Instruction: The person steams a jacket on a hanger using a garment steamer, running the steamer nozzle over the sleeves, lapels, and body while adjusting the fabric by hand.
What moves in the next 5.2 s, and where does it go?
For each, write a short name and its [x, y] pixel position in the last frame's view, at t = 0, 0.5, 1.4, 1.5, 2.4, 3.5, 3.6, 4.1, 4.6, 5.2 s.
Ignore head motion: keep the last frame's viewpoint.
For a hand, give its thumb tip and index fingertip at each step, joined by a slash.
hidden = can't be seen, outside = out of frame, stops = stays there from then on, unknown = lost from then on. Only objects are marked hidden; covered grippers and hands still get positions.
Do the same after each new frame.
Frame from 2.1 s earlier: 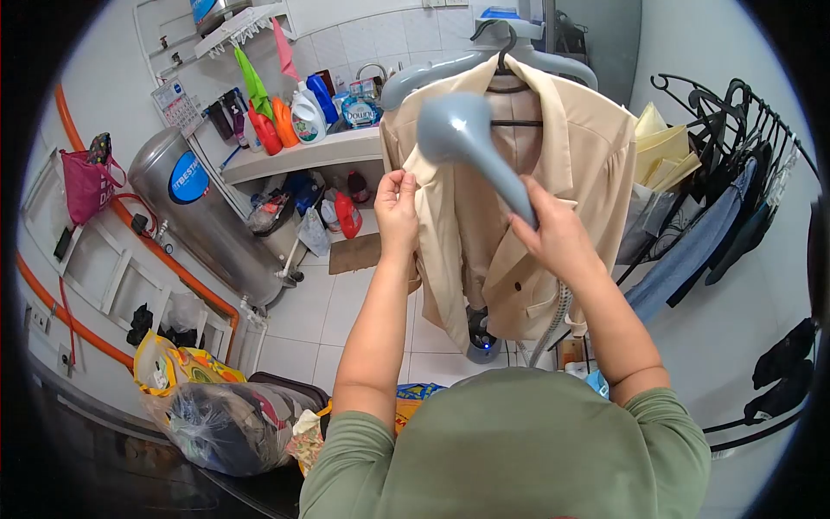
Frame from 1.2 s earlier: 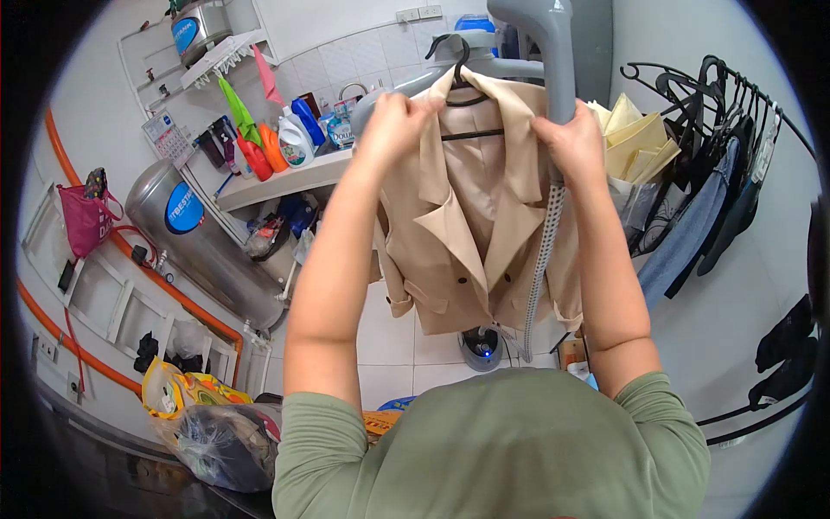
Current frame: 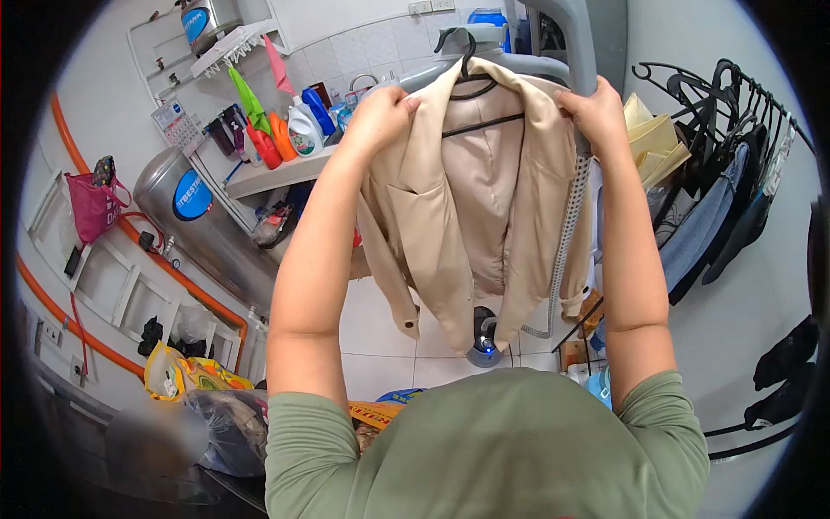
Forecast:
beige jacket: [477, 195] [445, 185] [341, 286] [349, 284] [527, 377] [567, 342] [589, 352] [592, 350] [619, 351] [606, 364]
black plastic hanger: [469, 82] [405, 87] [273, 195] [285, 197] [530, 309] [624, 243] [651, 266] [639, 253] [630, 261] [645, 284]
grey steamer nozzle: [572, 23] [610, 25] [477, 46] [541, 159] stops
left hand: [417, 100]/[404, 101] [334, 112]/[327, 109] [214, 255]/[212, 252] [224, 257]/[221, 254] [440, 341]/[425, 340] [465, 375]/[423, 341] [455, 372]/[418, 345] [510, 356]/[492, 320] [547, 322]/[523, 311] [539, 349]/[550, 323]
right hand: [562, 93]/[575, 88] [577, 74]/[587, 85] [467, 109]/[505, 94] [484, 113]/[517, 93] [606, 255]/[600, 233] [664, 245]/[655, 223] [671, 243]/[661, 218] [677, 245]/[674, 218] [695, 255]/[709, 237] [671, 216]/[668, 197]

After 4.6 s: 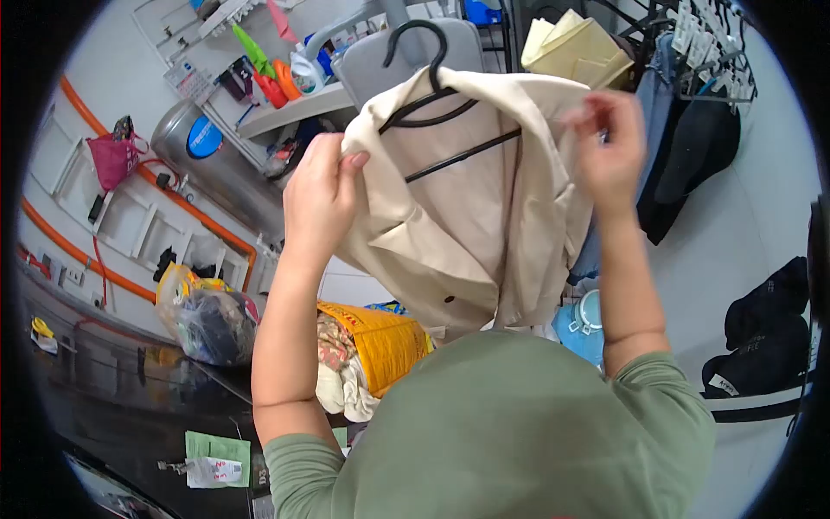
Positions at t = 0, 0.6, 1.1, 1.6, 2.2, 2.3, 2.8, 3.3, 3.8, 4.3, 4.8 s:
beige jacket: [467, 201] [448, 210] [417, 198] [426, 232] [440, 208] [439, 217] [405, 214] [386, 181] [351, 180] [329, 154] [335, 118]
black plastic hanger: [432, 101] [445, 116] [336, 102] [413, 125] [487, 76] [492, 85] [471, 63] [375, 54] [312, 90] [251, 80] [286, 25]
grey steamer nozzle: [396, 13] [396, 13] [396, 13] [396, 13] [396, 13] [396, 13] [396, 13] [396, 13] [396, 13] outside outside
left hand: [361, 153]/[346, 147] [350, 170]/[343, 144] [265, 169]/[259, 154] [321, 165]/[316, 141] [320, 231]/[323, 213] [324, 235]/[323, 226] [277, 213]/[278, 221] [300, 114]/[289, 111] [256, 130]/[255, 127] [204, 132]/[205, 131] [236, 69]/[238, 68]
right hand: [555, 109]/[578, 94] [535, 82]/[532, 66] [551, 133]/[543, 104] [387, 45]/[392, 41] [433, 3]/[455, 17] [440, 9]/[459, 19] outside/[452, 7] outside/[346, 6] outside [384, 23]/[408, 20] outside

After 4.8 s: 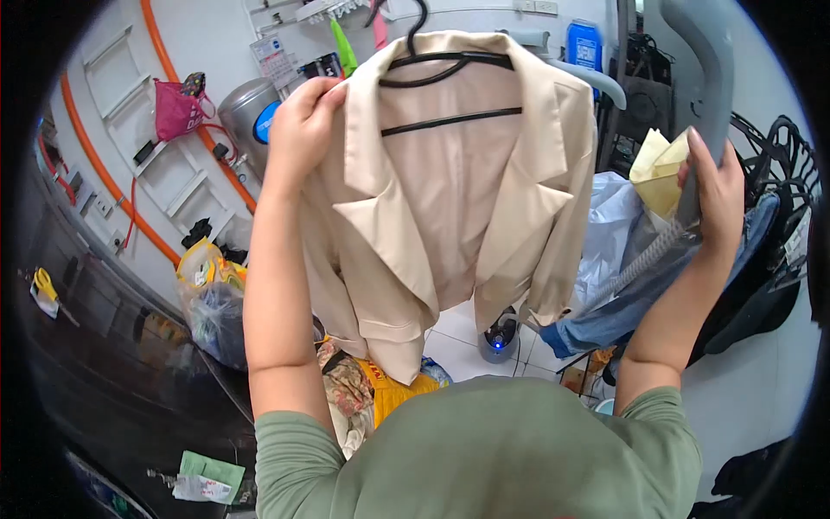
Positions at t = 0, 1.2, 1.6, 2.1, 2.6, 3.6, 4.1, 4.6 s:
beige jacket: [444, 195] [509, 193] [489, 199] [467, 202] [452, 205] [464, 195] stops
black plastic hanger: [420, 61] [504, 79] stops
grey steamer nozzle: [709, 58] [435, 182] [458, 148] [427, 139] [384, 190] [413, 156] [440, 179] [453, 164]
left hand: [342, 90]/[343, 88] [395, 235]/[395, 230] [316, 239]/[319, 243] [300, 246]/[302, 253] [290, 251]/[293, 260] [283, 252]/[288, 264] [279, 248]/[284, 260] [277, 248]/[281, 258]
right hand: [690, 131]/[688, 136] [440, 245]/[461, 218] [440, 207]/[469, 187] [430, 200]/[452, 176] [404, 237]/[418, 211] [419, 215]/[437, 190] [454, 225]/[471, 202] [464, 221]/[482, 197]

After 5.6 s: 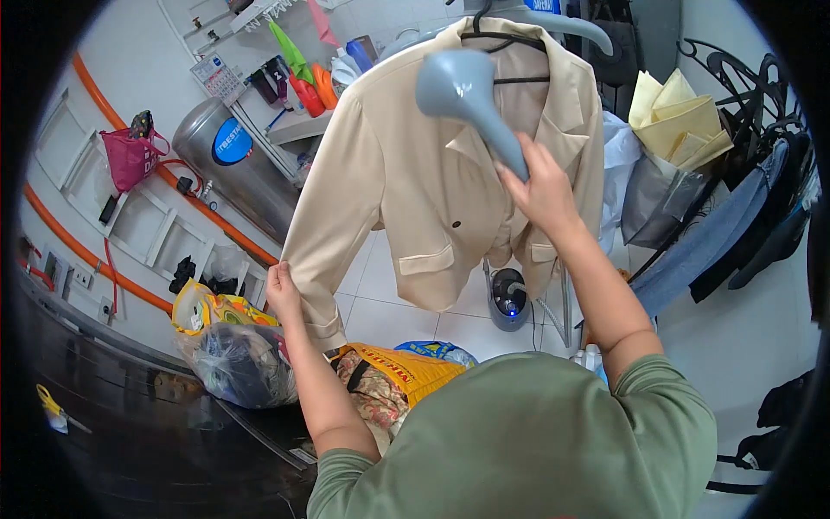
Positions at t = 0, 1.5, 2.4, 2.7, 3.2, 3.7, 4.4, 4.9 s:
beige jacket: [454, 169] [490, 144] [482, 154] [489, 149] [485, 160] [481, 155] [483, 171] [490, 203]
grey steamer nozzle: [472, 104] [576, 125] [567, 134] [533, 201] [534, 186] [533, 202] [517, 234] [488, 267]
left hand: [281, 262]/[286, 272] [514, 191]/[511, 186] [475, 187]/[479, 198] [454, 183]/[462, 197] [439, 185]/[443, 199] [461, 223]/[455, 217] [445, 260]/[442, 256] [419, 291]/[424, 296]
right hand: [504, 166]/[517, 134] [601, 179]/[614, 147] [585, 192]/[602, 163] [561, 247]/[572, 216] [560, 235]/[571, 207] [549, 250]/[560, 227] [521, 278]/[535, 263] [499, 308]/[512, 288]

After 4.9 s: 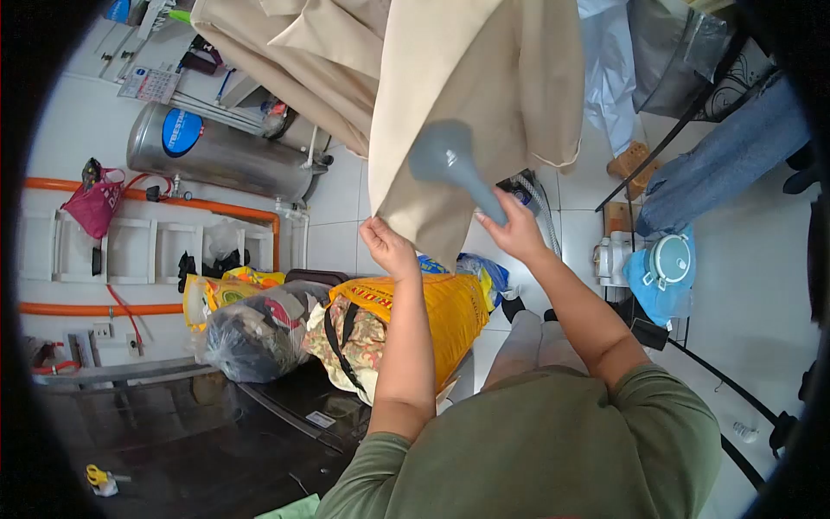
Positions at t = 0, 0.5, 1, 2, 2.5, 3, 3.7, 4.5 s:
beige jacket: [434, 84] [435, 150] [428, 186] [435, 210] [431, 183] [439, 194] [450, 211] [465, 287]
grey steamer nozzle: [455, 165] [469, 187] [470, 197] [479, 186] [492, 223] [461, 289] [468, 269] [464, 278]
left hand: [372, 218]/[383, 221] [358, 264]/[363, 264] [342, 278]/[353, 276] [375, 296]/[366, 291] [415, 292]/[405, 284] [423, 321]/[414, 312] [435, 348]/[431, 346] [431, 375]/[429, 370]
right hand: [482, 214]/[495, 186] [484, 246]/[495, 220] [478, 257]/[486, 234] [486, 245]/[492, 228] [507, 273]/[516, 251] [491, 322]/[497, 297] [493, 306]/[499, 282] [483, 306]/[484, 288]

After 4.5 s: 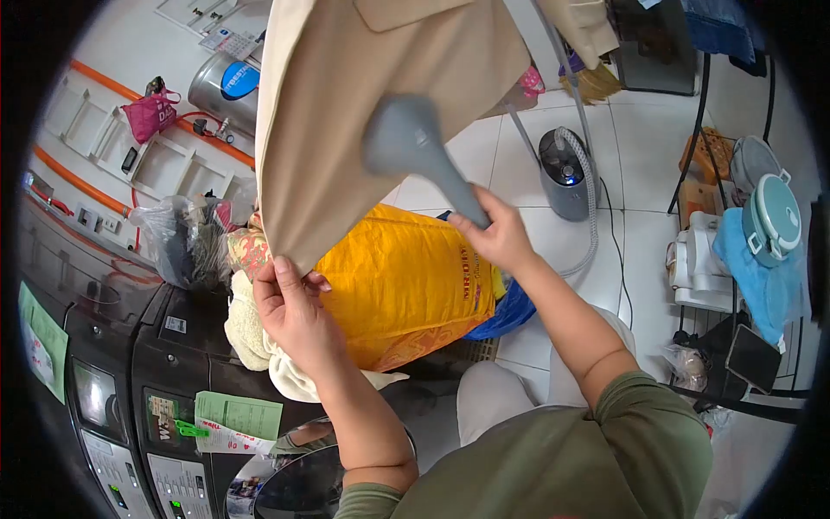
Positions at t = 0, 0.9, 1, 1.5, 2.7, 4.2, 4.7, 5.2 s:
beige jacket: [370, 84] [370, 84] [370, 85] [366, 89] [405, 79] [418, 37] [390, 66] [392, 65]
grey steamer nozzle: [418, 149] [390, 172] [376, 188] [479, 101] [357, 141] [354, 116] outside outside
left hand: [273, 264]/[281, 261] [256, 278]/[267, 275] [257, 278]/[269, 274] [264, 274]/[274, 271] [334, 255]/[326, 247] [361, 244]/[358, 238] [327, 259]/[328, 250] [318, 272]/[320, 264]
right hand: [453, 219]/[462, 189] [436, 240]/[440, 210] [433, 248]/[438, 216] [490, 170]/[493, 165] [431, 191]/[436, 153] [437, 153]/[453, 121] [509, 66]/[529, 68] [476, 65]/[487, 75]

